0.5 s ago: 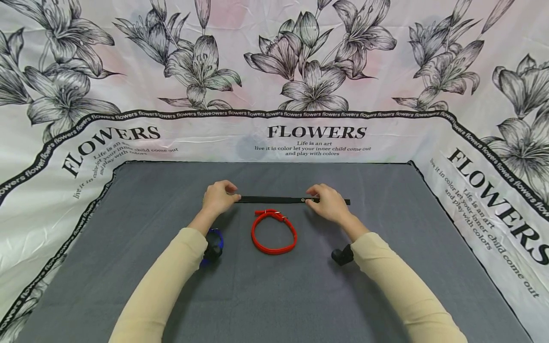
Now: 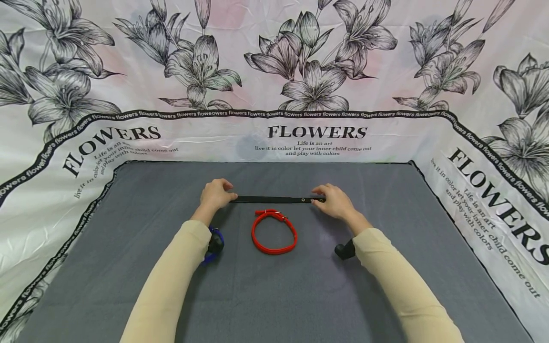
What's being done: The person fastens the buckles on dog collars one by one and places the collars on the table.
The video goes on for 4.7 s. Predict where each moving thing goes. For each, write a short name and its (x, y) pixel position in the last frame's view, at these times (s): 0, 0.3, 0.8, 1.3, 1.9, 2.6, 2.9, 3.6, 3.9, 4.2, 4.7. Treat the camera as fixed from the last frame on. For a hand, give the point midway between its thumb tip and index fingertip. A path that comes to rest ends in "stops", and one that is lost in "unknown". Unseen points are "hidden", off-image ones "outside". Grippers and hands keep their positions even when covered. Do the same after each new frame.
black dog collar: (276, 199) (276, 199) (276, 199) (276, 200) (275, 189) (272, 188) (272, 189) (272, 190) (273, 195) (273, 189) (272, 196)
left hand: (239, 191) (238, 194) (237, 199) (235, 201) (232, 191) (223, 189) (219, 189) (216, 186) (217, 181) (220, 179) (227, 176)
right hand: (316, 197) (317, 198) (317, 200) (318, 200) (321, 189) (327, 187) (331, 187) (339, 184) (336, 185) (332, 180) (326, 176)

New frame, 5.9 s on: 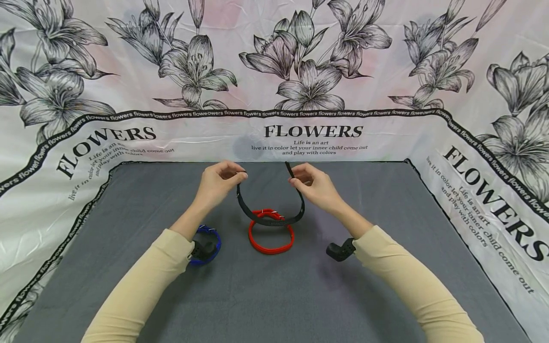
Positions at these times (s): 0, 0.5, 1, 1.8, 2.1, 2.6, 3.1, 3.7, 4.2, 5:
left hand: (251, 173) (255, 174) (264, 176) (270, 182) (271, 182) (268, 178) (273, 180) (271, 178) (269, 176) (265, 174)
right hand: (295, 177) (287, 180) (282, 184) (279, 185) (279, 185) (283, 186) (280, 186) stops

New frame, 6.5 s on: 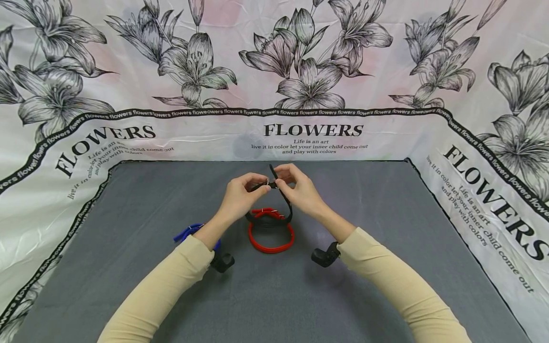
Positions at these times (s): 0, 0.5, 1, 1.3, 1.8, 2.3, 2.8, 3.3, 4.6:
left hand: (273, 184) (273, 181) (272, 178) (273, 182) (272, 178) (259, 165) (262, 169) (262, 167) (272, 184)

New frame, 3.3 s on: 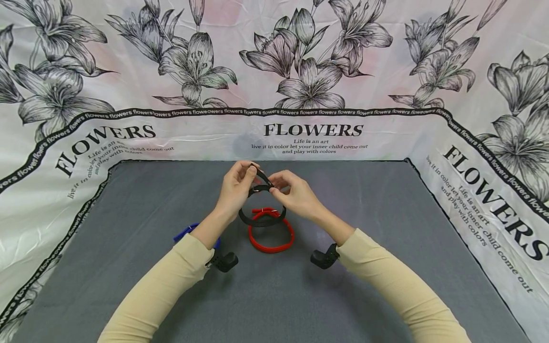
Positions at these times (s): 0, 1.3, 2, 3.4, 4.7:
left hand: (262, 167) (272, 184) (275, 185) (271, 180) (273, 187)

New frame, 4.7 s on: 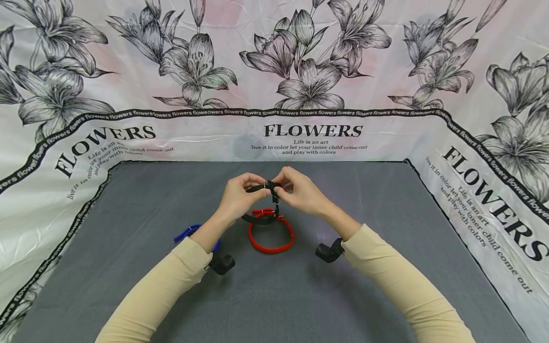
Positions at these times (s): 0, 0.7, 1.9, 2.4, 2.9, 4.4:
black dog collar: (262, 219) (261, 221) (265, 218) (267, 216) (276, 219) (318, 237)
left hand: (273, 187) (272, 189) (273, 184) (270, 179) (269, 185) (306, 208)
right hand: (279, 187) (275, 190) (279, 189) (283, 191) (294, 188) (334, 205)

